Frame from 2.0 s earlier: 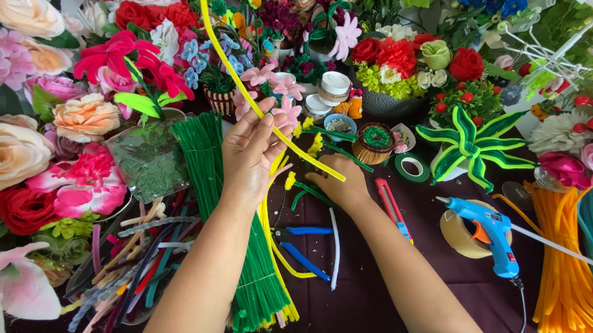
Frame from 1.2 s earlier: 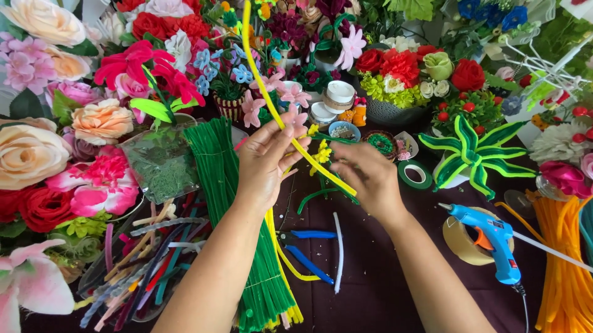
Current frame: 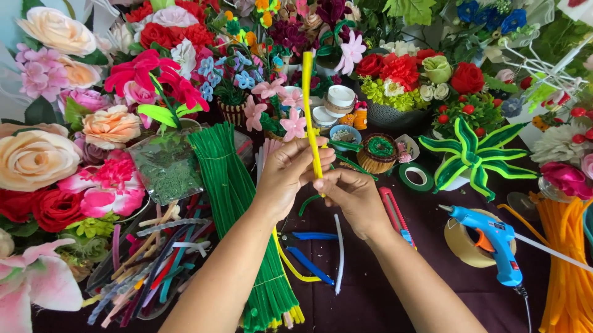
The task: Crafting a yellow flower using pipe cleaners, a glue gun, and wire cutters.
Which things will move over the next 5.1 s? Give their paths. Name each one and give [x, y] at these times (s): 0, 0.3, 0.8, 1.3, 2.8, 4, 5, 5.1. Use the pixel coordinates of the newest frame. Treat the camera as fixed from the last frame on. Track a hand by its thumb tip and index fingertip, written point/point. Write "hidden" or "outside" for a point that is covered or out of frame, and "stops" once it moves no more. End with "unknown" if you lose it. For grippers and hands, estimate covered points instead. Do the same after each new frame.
yellow pipe cleaner: [310, 130] [308, 128] [309, 126] [299, 128] [335, 174] [324, 191] [315, 138] [316, 138]
left hand: [316, 146]/[324, 136] [312, 145]/[323, 136] [306, 139]/[322, 131] [311, 143]/[315, 131] [339, 178]/[343, 174] [332, 192]/[336, 192] [326, 151]/[326, 138] [327, 152]/[327, 140]
right hand: [315, 183]/[316, 186] [314, 183]/[317, 186] [315, 184]/[319, 189] [318, 178]/[314, 177] [349, 158]/[351, 158] [356, 169]/[344, 182] [327, 171]/[324, 173] [329, 170]/[325, 172]

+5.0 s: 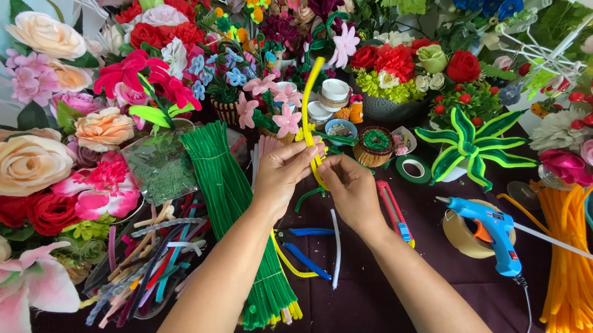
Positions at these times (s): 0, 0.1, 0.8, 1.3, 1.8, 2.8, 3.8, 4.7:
yellow pipe cleaner: [308, 134] [309, 134] [278, 124] [278, 122] [298, 131] [322, 181] [321, 175] [317, 173]
left hand: [318, 147]/[319, 133] [320, 148]/[320, 135] [291, 135]/[293, 125] [291, 135]/[294, 123] [305, 142]/[309, 133] [323, 163]/[324, 156] [328, 162]/[330, 155] [322, 166]/[327, 161]
right hand: [322, 167]/[319, 169] [323, 166]/[320, 168] [317, 168]/[313, 175] [315, 171]/[311, 168] [330, 158]/[325, 144] [326, 165]/[328, 156] [344, 156]/[338, 148] [345, 151]/[345, 144]

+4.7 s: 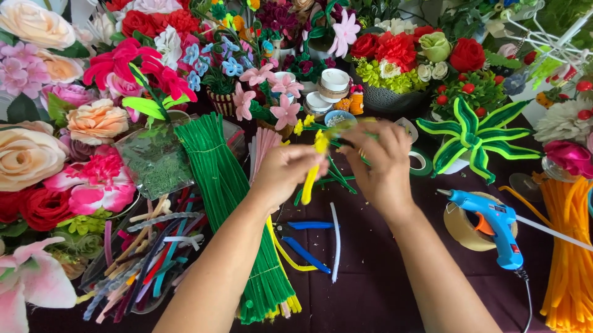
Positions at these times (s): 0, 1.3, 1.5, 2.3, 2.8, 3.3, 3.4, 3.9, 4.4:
yellow pipe cleaner: [315, 166] [304, 136] [304, 136] [292, 131] [322, 165] [321, 176] [320, 176] [317, 175] [311, 179]
left hand: [321, 159]/[325, 154] [302, 130]/[306, 120] [307, 133]/[309, 123] [293, 127]/[296, 118] [329, 160]/[334, 158] [324, 155]/[329, 152] [322, 154]/[326, 151] [322, 149]/[325, 144] [327, 158]/[331, 155]
right hand: [344, 144]/[344, 136] [310, 176]/[315, 177] [311, 177]/[315, 178] [308, 175]/[305, 173] [350, 137]/[347, 121] [328, 162]/[328, 150] [325, 163]/[326, 152] [324, 161]/[326, 148] [338, 153]/[334, 139]

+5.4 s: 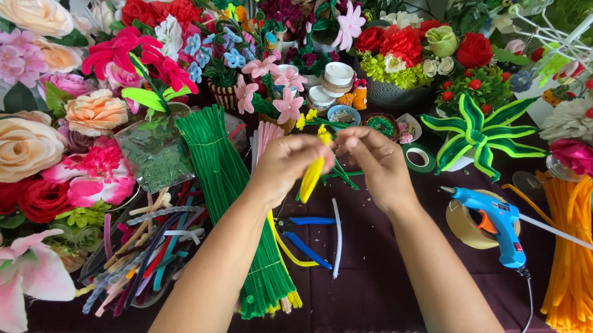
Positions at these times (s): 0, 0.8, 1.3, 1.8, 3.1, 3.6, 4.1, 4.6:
yellow pipe cleaner: [313, 172] [304, 150] [304, 150] [307, 137] [311, 133] [315, 134] stops
blue-handled wire cutters: [300, 233] [300, 233] [300, 233] [300, 233] [348, 168] stops
left hand: [324, 148]/[331, 143] [302, 123]/[304, 112] [299, 122]/[300, 112] [306, 127]/[308, 119] [302, 131]/[319, 143] [305, 132]/[316, 153] [308, 133]/[316, 155] [311, 134]/[320, 156]
right hand: [347, 140]/[339, 136] [308, 165]/[309, 168] [313, 165]/[311, 166] [314, 161]/[309, 158] [361, 169]/[330, 168] [366, 167]/[336, 166] stops

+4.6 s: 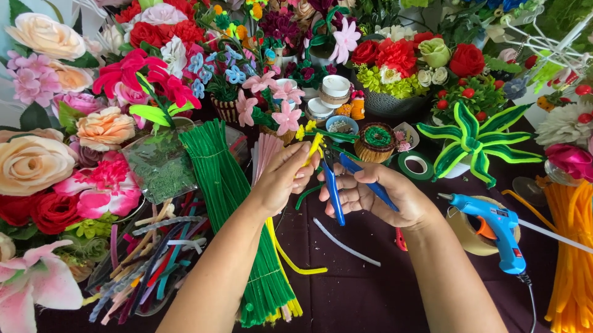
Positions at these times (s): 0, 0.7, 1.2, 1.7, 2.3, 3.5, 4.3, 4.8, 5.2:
yellow pipe cleaner: [313, 148] [314, 145] [311, 145] [307, 143] [308, 140] [265, 140] [280, 149] stops
blue-handled wire cutters: [346, 178] [344, 177] [337, 175] [337, 175] [336, 177] [320, 178] [310, 188] stops
left hand: [307, 144]/[316, 165] [313, 145]/[317, 159] [309, 152]/[318, 143] [305, 147]/[315, 145] [306, 147]/[317, 150] [249, 126]/[264, 124] [272, 132]/[284, 127] stops
right hand: [361, 178]/[332, 176] [360, 178]/[331, 176] [351, 179]/[322, 176] [346, 174]/[318, 177] [345, 176]/[314, 179] [318, 190]/[312, 170] [306, 199]/[304, 169] [307, 197]/[305, 170] [308, 196]/[309, 175]

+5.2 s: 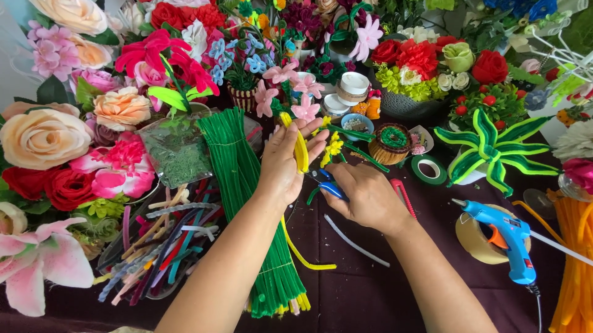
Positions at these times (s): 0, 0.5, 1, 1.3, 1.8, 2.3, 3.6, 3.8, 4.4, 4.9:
yellow pipe cleaner: [298, 146] [301, 136] [314, 140] [320, 144] [318, 143] [318, 154] [319, 141] [319, 146] [333, 161] [340, 150]
blue-handled wire cutters: [329, 185] [318, 218] [316, 228] stops
short yellow pipe cleaner pieces: hidden hidden hidden hidden hidden [363, 124] [343, 211] stops
left hand: [293, 124]/[305, 123] [285, 121]/[297, 117] [305, 122]/[321, 117] [312, 127]/[327, 124] [310, 126]/[323, 124] [316, 135]/[328, 130] [322, 135]/[314, 115] [319, 133]/[314, 118] [340, 147]/[338, 136] [339, 141]/[344, 137]
right hand: [325, 192]/[326, 171] [312, 234]/[327, 210] [346, 159]/[333, 157] [333, 166]/[331, 167] [329, 169]/[329, 168] [362, 149]/[361, 144] [334, 165]/[335, 184] [352, 153]/[336, 170] [336, 173]/[332, 166] [337, 160]/[335, 164]

